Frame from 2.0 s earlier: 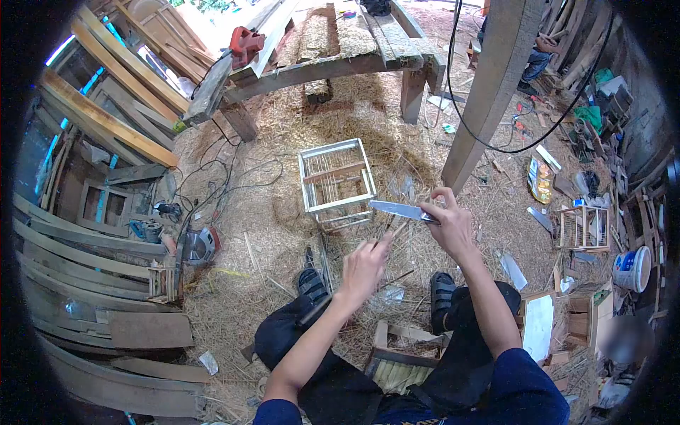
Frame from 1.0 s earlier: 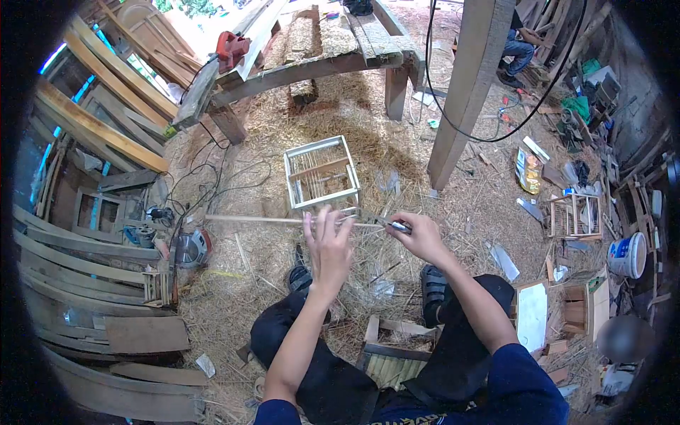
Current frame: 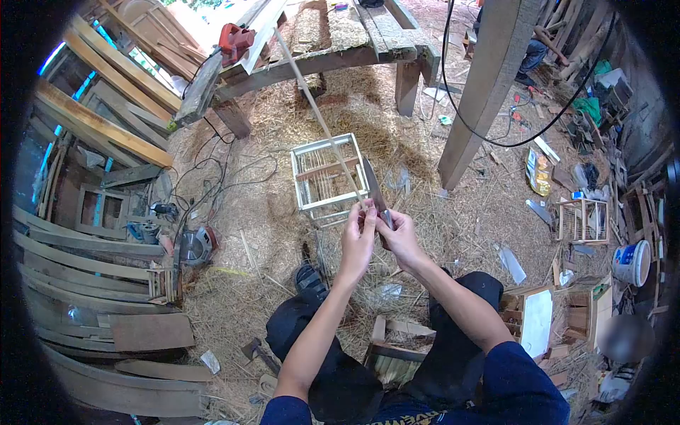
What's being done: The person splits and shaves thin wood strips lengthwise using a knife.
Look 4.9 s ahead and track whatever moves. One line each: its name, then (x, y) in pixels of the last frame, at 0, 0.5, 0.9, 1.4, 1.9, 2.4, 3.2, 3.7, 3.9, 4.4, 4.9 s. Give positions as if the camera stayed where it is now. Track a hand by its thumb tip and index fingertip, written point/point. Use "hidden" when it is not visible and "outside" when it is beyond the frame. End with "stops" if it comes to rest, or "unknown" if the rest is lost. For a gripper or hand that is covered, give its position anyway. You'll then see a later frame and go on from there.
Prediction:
knife with dark handle: (377, 195) (376, 209) (387, 200) (400, 202) (408, 215) (387, 235) (365, 237) (371, 249) (382, 239) (410, 212) (418, 204)
long thin wood strip: (322, 121) (289, 152) (297, 130) (276, 139) (363, 133) (380, 133) (411, 147) (403, 155) (395, 164) (393, 185) (390, 189)
left hand: (373, 209)/(369, 198) (371, 209)/(343, 191) (374, 210)/(382, 208) (359, 215)/(367, 212) (378, 249)/(382, 258) (383, 238)/(393, 241) (372, 241)/(374, 238) (372, 254)/(374, 248) (370, 258)/(374, 259) (365, 272)/(368, 279) (369, 277)/(373, 282)
right hand: (373, 216)/(370, 221) (373, 223)/(372, 217) (377, 222)/(375, 221) (395, 216)/(392, 213) (420, 237)/(416, 223) (399, 246)/(400, 227) (383, 247)/(382, 225) (389, 254)/(387, 234) (395, 248)/(395, 229) (424, 223)/(427, 207) (431, 217)/(436, 199)

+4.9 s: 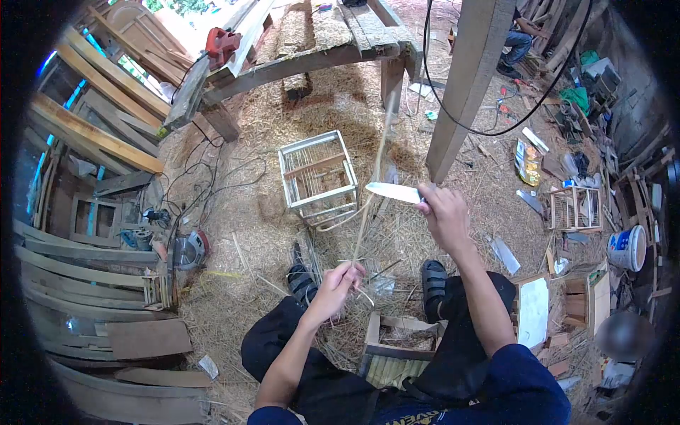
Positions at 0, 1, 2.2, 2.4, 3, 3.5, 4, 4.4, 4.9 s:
knife with dark handle: (403, 193) (373, 196) (388, 213) (417, 184) (368, 229) (391, 214) (426, 182) (366, 200) (412, 204)
long thin wood strip: (375, 181) (379, 191) (379, 216) (378, 244) (367, 245) (377, 258) (340, 249) (363, 242) (394, 229)
left hand: (358, 269)/(363, 274) (376, 232)/(385, 230) (370, 251)/(373, 248) (371, 262)/(378, 262) (370, 238)/(376, 243) (379, 256)/(385, 258) (339, 242)/(346, 249) (355, 218)/(367, 217) (392, 240)/(400, 245)
right hand: (417, 206)/(420, 187) (391, 209)/(391, 187) (403, 220)/(408, 202) (427, 198)/(436, 183) (388, 237)/(390, 222) (408, 223)/(415, 209) (440, 195)/(446, 188) (375, 216)/(384, 202) (400, 205)/(399, 202)

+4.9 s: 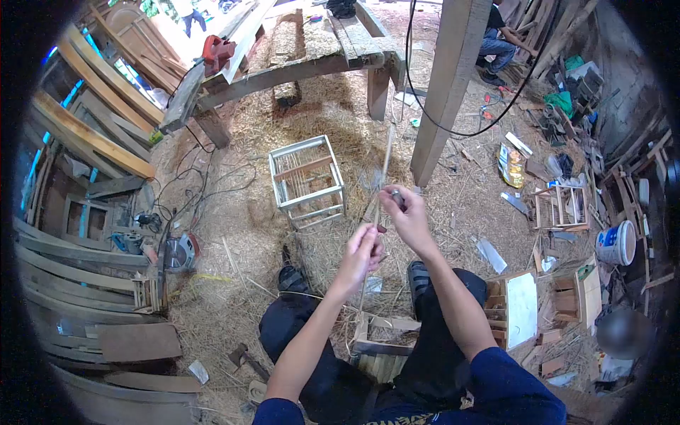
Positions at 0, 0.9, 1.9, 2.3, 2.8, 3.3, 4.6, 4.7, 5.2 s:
knife with dark handle: (393, 194) (356, 217) (428, 129) (395, 182) (355, 247) (349, 234) (413, 167) (409, 164) (382, 219)
long thin wood strip: (377, 218) (361, 214) (340, 222) (351, 221) (365, 232) (367, 212) (356, 231) (352, 216) (360, 225)
left hand: (376, 228)/(383, 233) (360, 226)/(361, 226) (336, 227)/(341, 239) (347, 229)/(355, 239) (363, 244)/(369, 248) (361, 234)/(365, 228) (354, 240)/(361, 247) (349, 230)/(356, 239) (357, 233)/(363, 228)
right hand: (382, 195)/(381, 193) (370, 226)/(379, 212) (424, 149)/(431, 151) (405, 192)/(409, 187) (374, 252)/(376, 240) (370, 241)/(375, 231) (425, 180)/(430, 183) (419, 179)/(424, 183) (397, 231)/(400, 220)

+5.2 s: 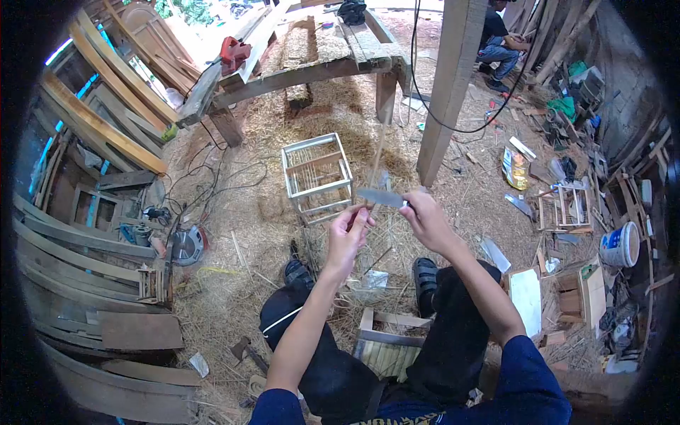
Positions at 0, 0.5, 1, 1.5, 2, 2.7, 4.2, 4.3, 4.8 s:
knife with dark handle: (388, 199) (376, 233) (364, 235) (365, 239) (368, 234) (379, 210) (439, 180) (426, 192) (383, 198)
long thin wood strip: (368, 204) (375, 226) (378, 212) (381, 214) (374, 219) (357, 243) (348, 266) (354, 265) (361, 272)
left hand: (365, 211)/(370, 208) (379, 234)/(383, 231) (371, 235)/(371, 227) (372, 242)/(374, 235) (367, 233)/(372, 244) (356, 230)/(366, 230) (348, 256)/(354, 263) (353, 249)/(361, 258) (367, 251)/(371, 263)
right hand: (401, 210)/(404, 200) (388, 238)/(387, 227) (378, 238)/(380, 226) (378, 244)/(388, 229) (384, 236)/(391, 226) (396, 218)/(401, 212) (449, 195)/(448, 198) (428, 201)/(427, 202) (400, 203)/(401, 205)

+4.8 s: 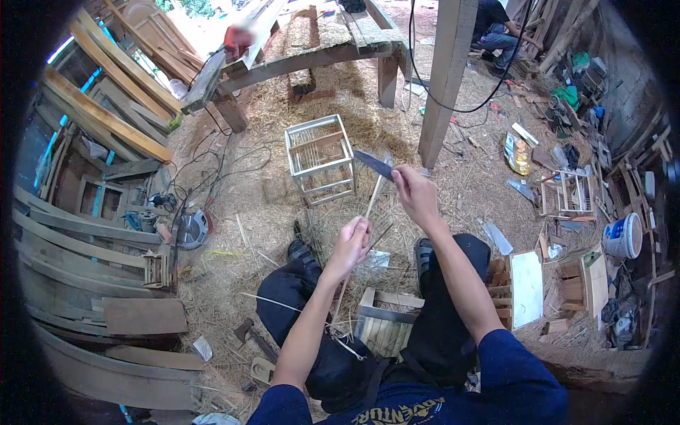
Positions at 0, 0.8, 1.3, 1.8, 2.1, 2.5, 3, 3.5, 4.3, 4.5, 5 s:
knife with dark handle: (380, 168) (404, 157) (381, 165) (383, 170) (378, 173) (374, 176) (364, 189) (355, 209) (347, 213) (350, 208) (361, 192)
right hand: (396, 172)/(398, 175) (412, 166)/(412, 167) (389, 177)/(393, 180) (392, 176)/(399, 187) (384, 185)/(389, 191) (383, 187)/(384, 190) (377, 193)/(383, 199) (370, 212)/(375, 213) (363, 214)/(371, 221) (364, 209)/(365, 215) (369, 200)/(369, 214)

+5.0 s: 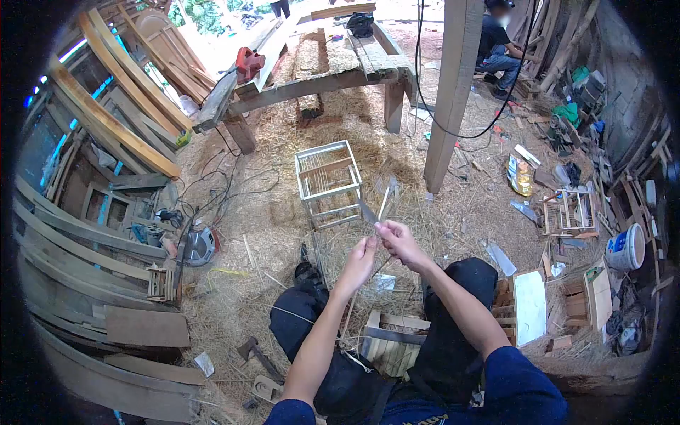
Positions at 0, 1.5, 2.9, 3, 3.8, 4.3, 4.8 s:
knife with dark handle: (371, 218) (390, 204) (368, 231) (369, 233) (403, 201) (383, 225) (377, 234)
long thin wood strip: (367, 258) (383, 223) (374, 220) (375, 221) (358, 220) (388, 213) (389, 216)
left hand: (373, 237)/(376, 245) (381, 230)/(382, 241) (373, 234)/(375, 235) (374, 236)/(376, 235) (362, 231)/(373, 232) (388, 226)/(391, 229) (385, 235)/(389, 236)
right hand: (378, 225)/(377, 239) (396, 211)/(400, 215) (379, 235)/(377, 223) (379, 237)/(380, 224) (410, 213)/(413, 204) (396, 233)/(401, 216) (388, 241)/(394, 228)

